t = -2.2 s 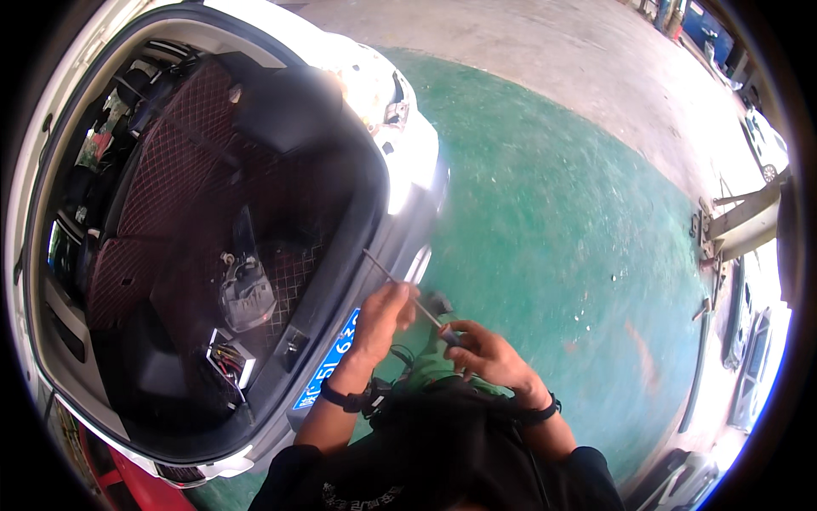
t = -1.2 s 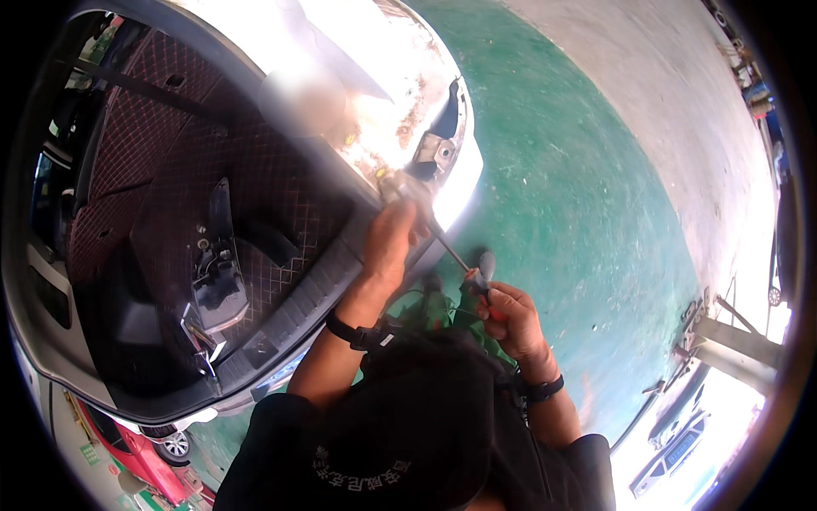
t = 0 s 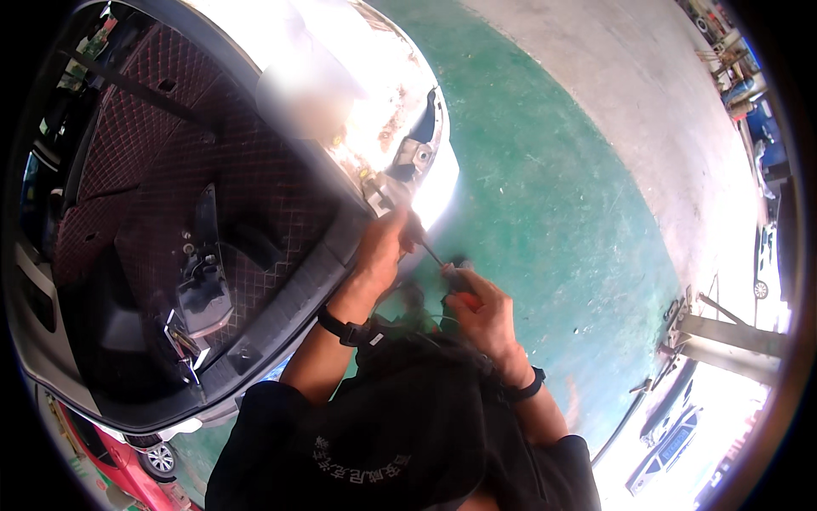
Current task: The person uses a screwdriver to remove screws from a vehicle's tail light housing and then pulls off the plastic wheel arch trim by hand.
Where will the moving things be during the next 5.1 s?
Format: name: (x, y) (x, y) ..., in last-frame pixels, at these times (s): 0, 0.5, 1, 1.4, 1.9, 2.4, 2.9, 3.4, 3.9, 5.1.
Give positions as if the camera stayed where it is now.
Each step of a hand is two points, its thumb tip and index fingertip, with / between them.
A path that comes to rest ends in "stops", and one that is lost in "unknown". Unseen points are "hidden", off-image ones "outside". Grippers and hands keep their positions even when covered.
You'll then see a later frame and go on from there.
left hand: (400, 205)/(416, 217) (396, 209)/(416, 222) (418, 229)/(432, 239) (420, 229)/(436, 235) (418, 224)/(433, 233) (413, 217)/(430, 230) (414, 220)/(430, 231) (413, 214)/(422, 224) (410, 216)/(417, 220) (394, 207)/(390, 194)
right hand: (452, 297)/(447, 283) (457, 303)/(454, 286) (461, 310)/(451, 293) (471, 309)/(462, 287) (465, 303)/(468, 277) (480, 295)/(476, 274) (479, 294)/(461, 296) (465, 306)/(477, 283) (490, 294)/(461, 303) (470, 297)/(479, 278)

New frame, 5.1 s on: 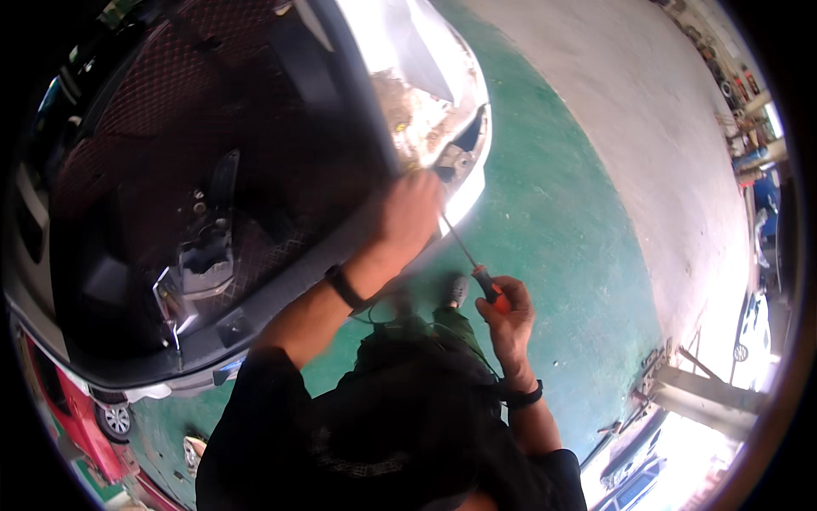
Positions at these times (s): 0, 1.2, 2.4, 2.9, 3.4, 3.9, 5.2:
long screwdriver with orange and black handle: (481, 275) (492, 272) (556, 306) (456, 266) (645, 233) (654, 218) (628, 116)
left hand: (430, 204)/(429, 191) (441, 188)/(433, 178) (283, 243)/(283, 239) (412, 286)/(413, 271) (521, 297)/(522, 284) (566, 275)/(564, 262) (467, 147)/(437, 157)
right hand: (484, 301)/(495, 285) (516, 287)/(502, 283) (559, 339)/(556, 296) (458, 332)/(436, 273) (629, 292)/(617, 258) (658, 250)/(632, 224) (629, 121)/(626, 121)

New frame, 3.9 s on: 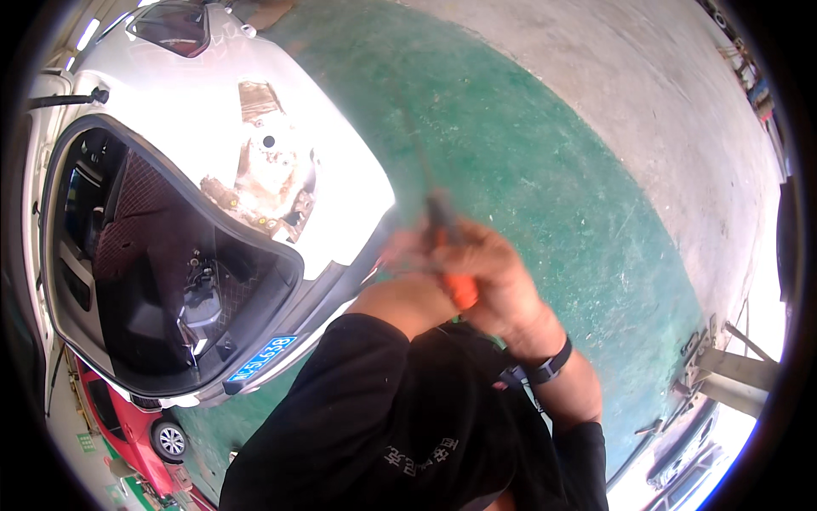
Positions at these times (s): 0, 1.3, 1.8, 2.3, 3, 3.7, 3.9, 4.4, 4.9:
long screwdriver with orange and black handle: (439, 211) (554, 77) (482, 59) (433, 75) (396, 58) (410, 43) (411, 40) (407, 38) (397, 35)
left hand: (493, 280)/(491, 264) (330, 182)/(309, 199) (330, 169)/(316, 191) (329, 175)/(319, 198) (329, 185)/(308, 198) (305, 257)/(303, 264) (307, 260)/(305, 266) (304, 252)/(303, 264) (325, 191)/(314, 198)
right hand: (433, 258)/(406, 230) (555, 74)/(552, 75) (482, 54)/(478, 56) (433, 68)/(430, 72) (399, 49)/(384, 56) (408, 46)/(400, 45) (405, 44)/(398, 42) (400, 43)/(391, 41) (395, 29)/(389, 30)

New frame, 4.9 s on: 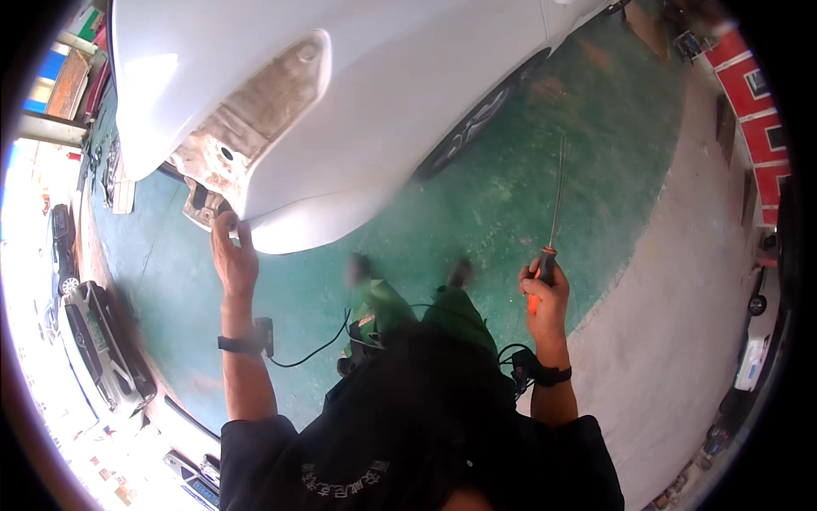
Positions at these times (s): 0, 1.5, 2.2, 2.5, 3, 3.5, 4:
long screwdriver with orange and black handle: (548, 258) (500, 234) (456, 213) (434, 218) (418, 231) (439, 221) (439, 221)
black plastic wheel arch trim: (475, 107) (475, 107) (475, 107) (475, 107) (475, 107) (475, 107) (438, 149)
left hand: (242, 226)/(232, 216) (205, 250)/(188, 237) (126, 273)/(119, 272) (122, 273)/(123, 269) (141, 257)/(141, 253) (152, 260)/(153, 256) (176, 250)/(164, 239)
right hand: (530, 281)/(534, 268) (496, 236)/(493, 240) (447, 212)/(447, 218) (429, 217)/(430, 221) (417, 228)/(418, 232) (403, 197)/(404, 201) (411, 176)/(406, 165)

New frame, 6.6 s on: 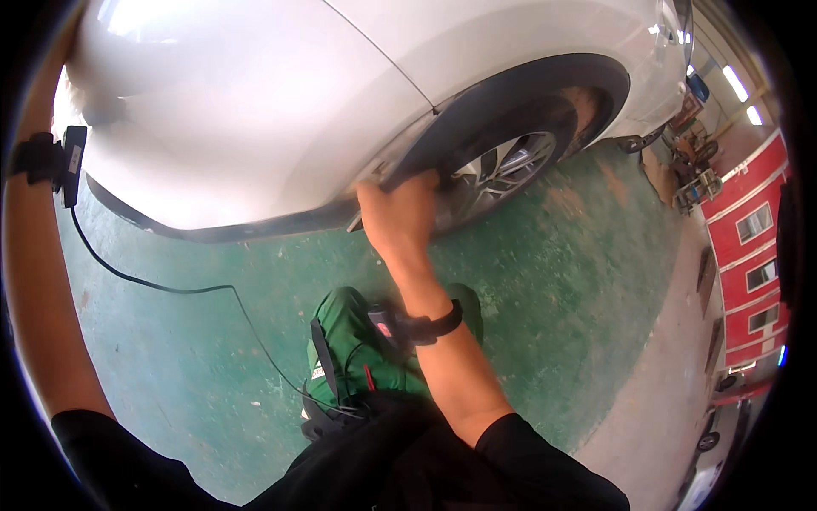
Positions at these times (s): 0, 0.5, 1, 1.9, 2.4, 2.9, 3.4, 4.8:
black plastic wheel arch trim: (479, 109) (468, 123) (516, 101) (510, 86) (494, 89) (486, 91) (498, 99) (452, 138)
right hand: (368, 182)/(407, 179) (375, 184)/(417, 174) (404, 156)/(425, 146) (540, 61)/(506, 79) (542, 57)/(511, 75) (547, 62)/(511, 71) (551, 74)/(509, 77) (440, 135)/(449, 136)

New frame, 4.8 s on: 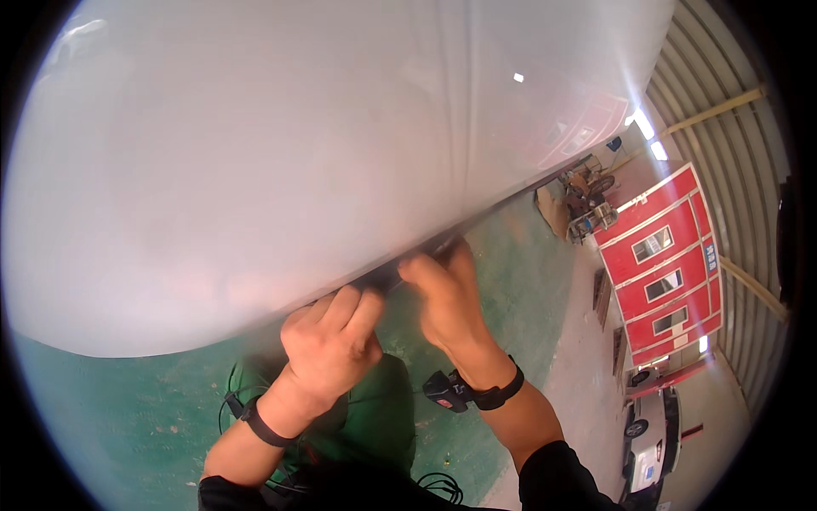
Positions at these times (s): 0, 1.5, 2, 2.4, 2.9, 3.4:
black plastic wheel arch trim: (415, 257) (399, 270) (396, 272) (396, 275) (412, 266) (400, 282)
left hand: (353, 313)/(373, 301) (352, 311)/(366, 299) (341, 321)/(344, 314) (334, 342)/(325, 324) (337, 356)/(328, 336) (333, 355)/(331, 333)
right hand: (406, 258)/(417, 260) (410, 255)/(417, 238) (415, 255)/(413, 230) (415, 254)/(414, 233) (440, 272)/(419, 242) (381, 282)/(395, 238)

